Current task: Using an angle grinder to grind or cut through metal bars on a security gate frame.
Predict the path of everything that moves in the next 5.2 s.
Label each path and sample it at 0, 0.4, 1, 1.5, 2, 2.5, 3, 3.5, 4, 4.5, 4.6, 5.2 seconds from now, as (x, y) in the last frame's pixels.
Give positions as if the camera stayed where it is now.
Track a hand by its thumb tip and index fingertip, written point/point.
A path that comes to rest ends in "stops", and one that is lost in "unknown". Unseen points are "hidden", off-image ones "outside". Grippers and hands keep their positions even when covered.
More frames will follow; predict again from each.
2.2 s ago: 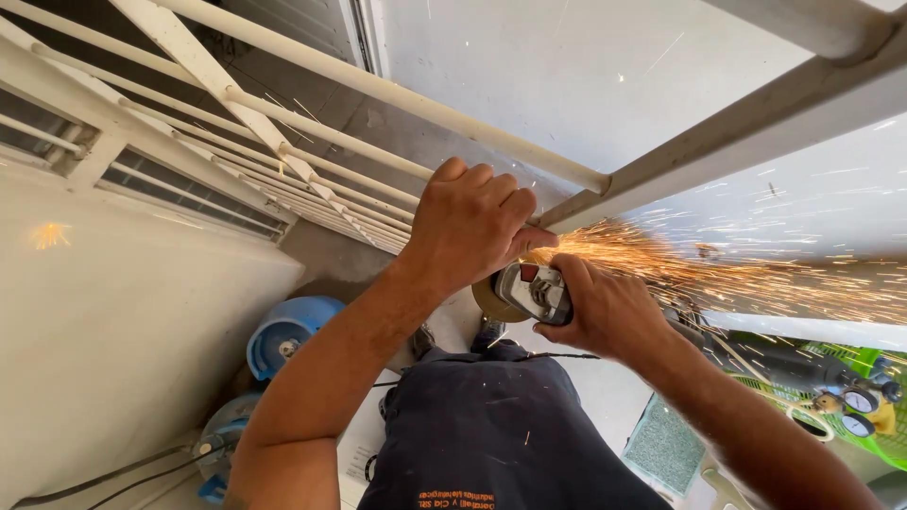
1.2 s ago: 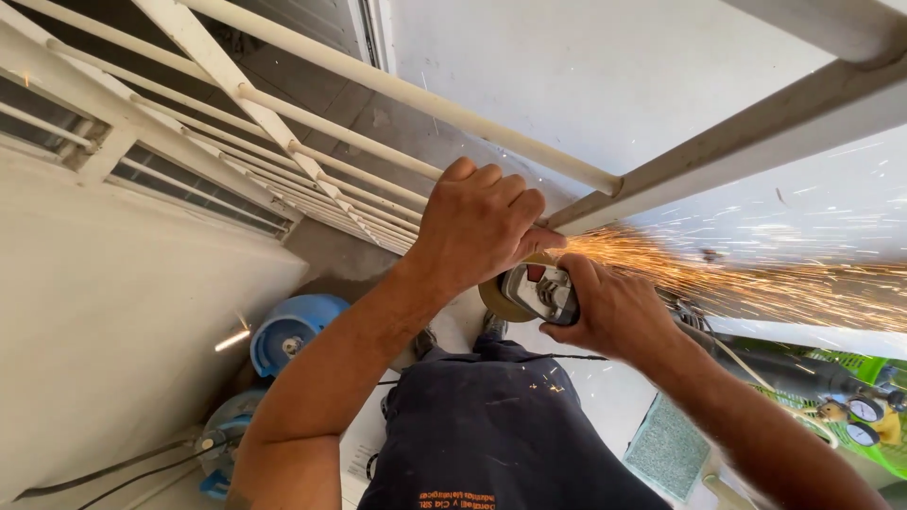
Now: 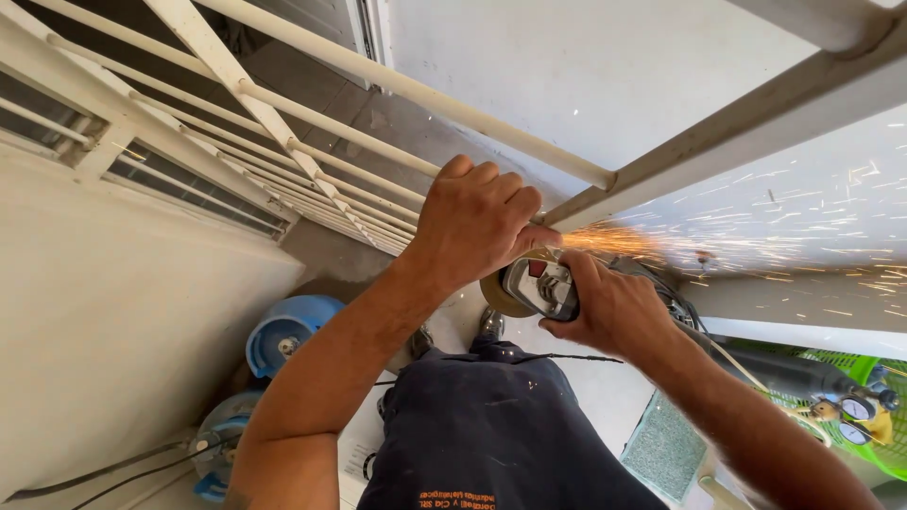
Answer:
angle grinder: (546, 289) (546, 289) (549, 288) (576, 269) (621, 299) (606, 317) (596, 294) (587, 295) (599, 303) (590, 283) (582, 289) (542, 286)
left hand: (560, 236)/(521, 210) (560, 233)/(523, 207) (561, 232)/(525, 207) (564, 236)/(523, 210) (556, 234)/(523, 207) (548, 228)/(524, 205) (555, 222)/(533, 196) (441, 247)/(445, 200) (446, 183)/(473, 129) (443, 185)/(475, 126) (442, 182)/(473, 125) (540, 319)/(544, 290)
right hand: (547, 324)/(566, 269) (546, 326)/(565, 269) (549, 322)/(571, 267) (566, 302)/(600, 248) (597, 330)/(640, 283) (583, 342)/(623, 304) (581, 324)/(606, 278) (571, 322)/(600, 281) (589, 317)/(596, 303) (573, 304)/(604, 268) (562, 308)/(599, 270) (526, 314)/(553, 266)

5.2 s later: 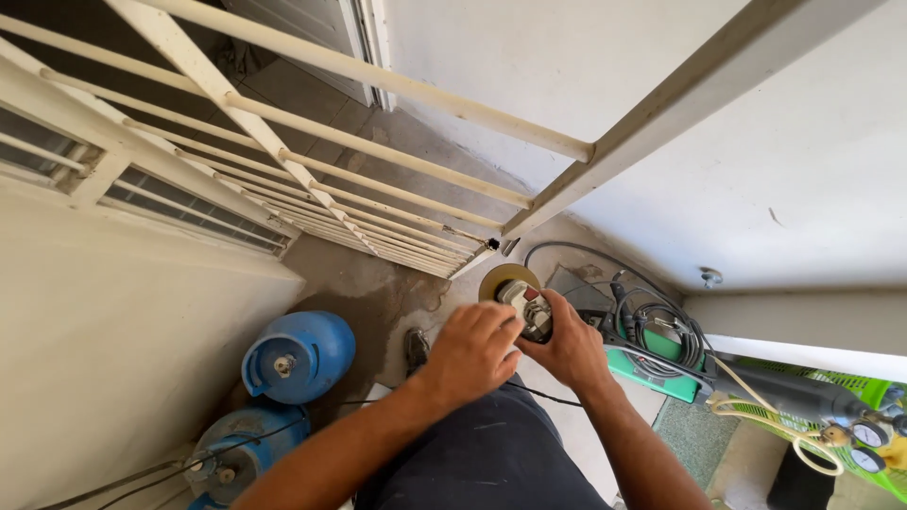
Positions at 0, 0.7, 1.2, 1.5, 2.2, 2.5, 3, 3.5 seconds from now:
angle grinder: (529, 313) (517, 302) (512, 294) (513, 292) (536, 270) (524, 281) (547, 288) (556, 282)
left hand: (522, 351)/(527, 321) (524, 198)/(478, 179) (522, 195)/(471, 184) (521, 196)/(473, 183) (517, 197)/(472, 182) (518, 196)/(472, 183) (503, 195)/(468, 184) (498, 196)/(469, 185)
right hand: (513, 342)/(540, 293) (504, 332)/(529, 279) (500, 326)/(523, 273) (498, 322)/(523, 268) (524, 304)/(547, 250) (516, 313)/(537, 263) (534, 326)/(559, 270) (532, 318)/(570, 257)

